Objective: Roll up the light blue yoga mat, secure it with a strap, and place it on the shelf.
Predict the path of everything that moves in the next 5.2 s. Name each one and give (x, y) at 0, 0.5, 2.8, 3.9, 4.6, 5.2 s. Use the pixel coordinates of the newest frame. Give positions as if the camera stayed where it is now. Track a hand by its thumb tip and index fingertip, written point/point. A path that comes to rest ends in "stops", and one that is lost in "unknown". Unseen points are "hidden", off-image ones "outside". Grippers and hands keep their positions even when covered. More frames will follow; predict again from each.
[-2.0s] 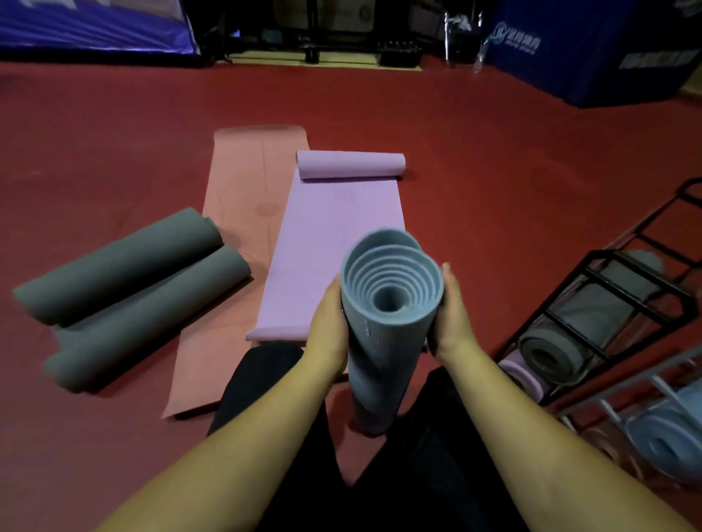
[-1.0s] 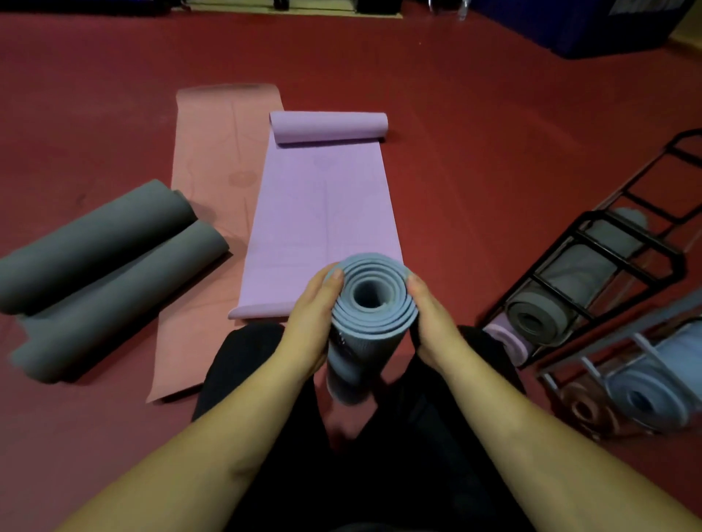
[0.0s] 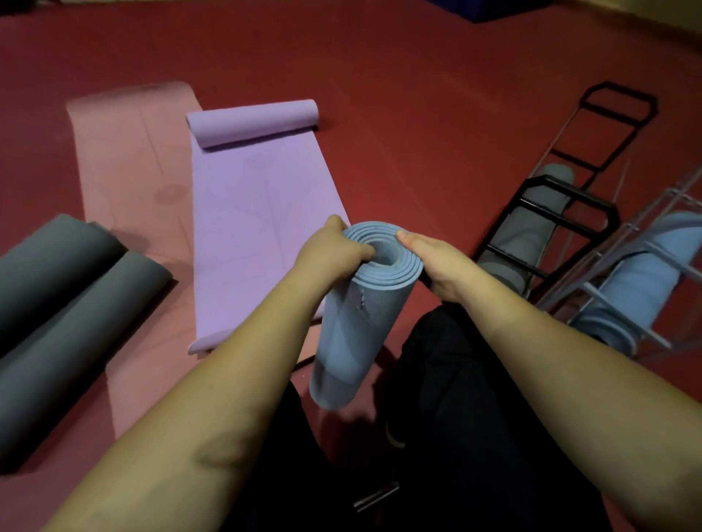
light blue yoga mat: (358, 322) (414, 305) (462, 322) (356, 348) (352, 335) (334, 330)
black elastic strap: hidden hidden (527, 360) (406, 256) (371, 238) (337, 260)
left hand: (374, 253)/(352, 240) (460, 234)/(461, 212) (541, 286)/(555, 278) (365, 306)/(376, 276) (355, 291)/(364, 261) (323, 262)/(313, 237)
right hand: (393, 236)/(382, 241) (476, 231)/(462, 239) (530, 358)/(525, 363) (397, 229)/(385, 229) (384, 250)/(384, 249) (372, 288)/(380, 303)

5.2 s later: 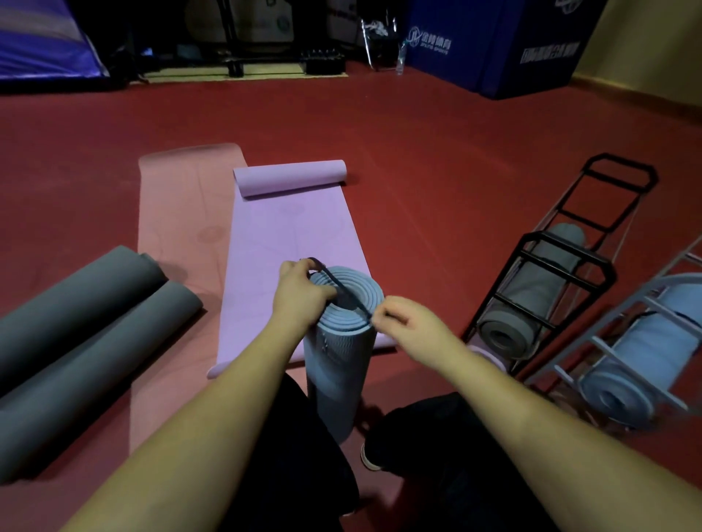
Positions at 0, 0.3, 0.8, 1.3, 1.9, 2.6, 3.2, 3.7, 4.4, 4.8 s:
light blue yoga mat: (340, 356) (344, 354) (346, 340) (346, 340) (356, 329) (383, 291) (487, 307) (528, 334) (576, 354) (615, 358)
black elastic strap: (344, 290) (343, 310) (334, 341) (343, 381) (341, 390) (357, 348) (492, 324) (530, 353) (560, 358) (623, 351)
left hand: (333, 292)/(326, 270) (338, 286)/(327, 267) (296, 292)/(287, 311) (293, 363)/(308, 357) (310, 371)/(307, 376) (346, 332)/(353, 308) (522, 297)/(511, 275) (563, 330)/(544, 315) (584, 332)/(566, 324) (626, 321)/(611, 322)
right hand: (372, 314)/(378, 329) (348, 377)/(361, 379) (369, 360)/(369, 356) (385, 386)/(377, 375) (378, 386)/(366, 384) (374, 348)/(381, 332) (496, 339)/(475, 329) (534, 363)/(505, 356) (567, 367)/(548, 360) (620, 372)/(591, 364)

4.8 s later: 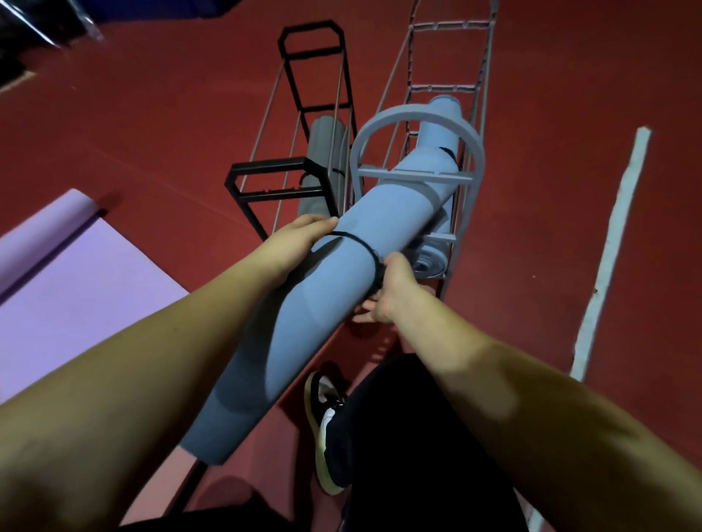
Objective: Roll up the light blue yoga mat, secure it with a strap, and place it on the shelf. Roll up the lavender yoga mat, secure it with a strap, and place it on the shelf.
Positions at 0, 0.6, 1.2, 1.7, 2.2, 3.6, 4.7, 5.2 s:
light blue yoga mat: (335, 274) (385, 229) (403, 194) (419, 167) (432, 126) hidden hidden hidden
black elastic strap: (363, 245) (403, 183) (413, 142) (425, 124) (436, 83) hidden hidden hidden
lavender yoga mat: (66, 291) (66, 291) (66, 291) (66, 291) (66, 291) outside (7, 370) outside
left hand: (336, 220)/(336, 225) (366, 242)/(367, 256) (374, 235)/(357, 245) (406, 221)/(382, 229) (415, 181)/(392, 195) (8, 462)/(25, 469) (42, 491)/(59, 483) outside
right hand: (376, 264)/(356, 271) (416, 225)/(398, 241) (416, 210)/(441, 213) (418, 229)/(416, 232) (427, 186)/(431, 203) (111, 430)/(125, 429) (147, 383)/(155, 383) (2, 382)/(13, 373)

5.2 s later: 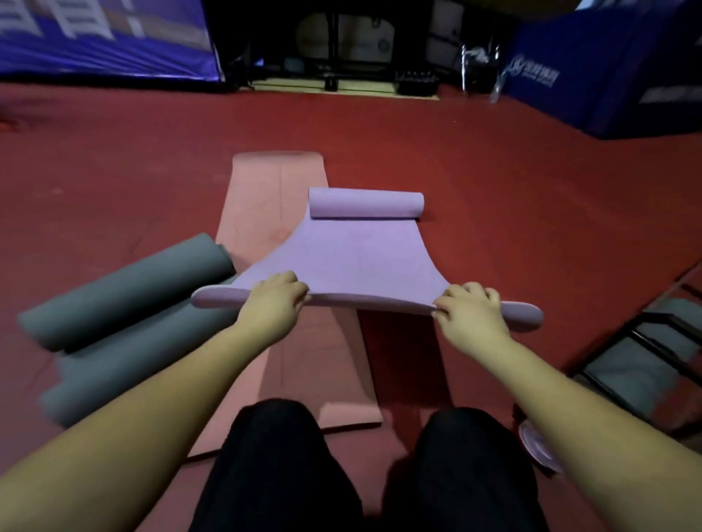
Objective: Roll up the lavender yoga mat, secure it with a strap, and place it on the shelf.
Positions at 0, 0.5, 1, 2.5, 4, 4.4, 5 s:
lavender yoga mat: (362, 255) (388, 381) (387, 406) (390, 417) (381, 392) (376, 389) (382, 400)
left hand: (307, 292)/(302, 295) (320, 364)/(300, 384) (320, 398)/(298, 406) (306, 414)/(301, 402) (318, 412)/(293, 434) (313, 386)/(294, 412) (315, 381)/(299, 387)
right hand: (436, 311)/(436, 308) (456, 375)/(475, 398) (430, 418)/(459, 427) (450, 421)/(463, 439) (443, 379)/(453, 398) (448, 394)/(463, 413) (466, 388)/(477, 405)

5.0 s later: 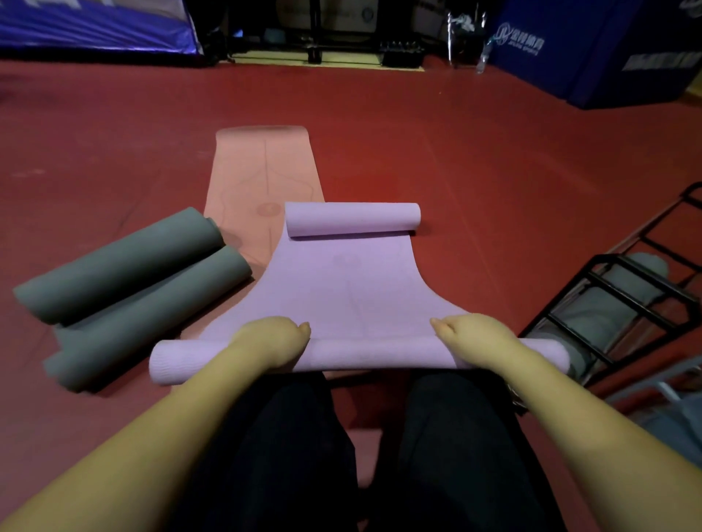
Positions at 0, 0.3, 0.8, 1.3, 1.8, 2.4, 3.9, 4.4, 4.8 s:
left hand: (302, 318)/(288, 327) (291, 324)/(284, 322) (305, 336)/(285, 357) (308, 305)/(290, 320) (299, 324)/(291, 322) (305, 311)/(288, 336) (305, 312)/(283, 336) (304, 297)/(293, 311) (309, 306)/(288, 326)
right hand: (435, 318)/(446, 335) (421, 320)/(426, 328) (418, 314)/(435, 328) (423, 315)/(441, 333) (425, 320)/(435, 334) (420, 308)/(429, 317) (414, 297)/(428, 319) (414, 304)/(434, 318) (411, 296)/(427, 314)

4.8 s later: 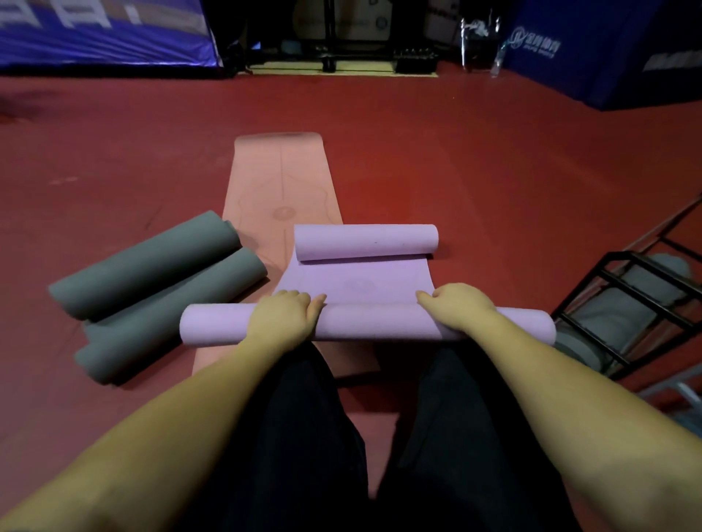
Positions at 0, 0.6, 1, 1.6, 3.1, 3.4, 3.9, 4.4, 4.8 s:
lavender yoga mat: (367, 306) (367, 320) (365, 316) (365, 307) (366, 310) (367, 309) (372, 326) (371, 317) (372, 312)
left hand: (322, 298)/(302, 319) (315, 302)/(300, 315) (321, 303)/(311, 313) (314, 306)/(296, 323) (318, 293)/(300, 315) (321, 296)/(302, 324) (321, 295)/(303, 313) (326, 299)/(319, 302) (328, 309)/(307, 321)
right hand: (420, 291)/(437, 309) (429, 290)/(450, 311) (420, 312)/(443, 323) (409, 288)/(429, 304) (414, 289)/(429, 306) (411, 289)/(428, 299) (422, 304)/(430, 313) (421, 306)/(440, 322) (414, 289)/(427, 306)

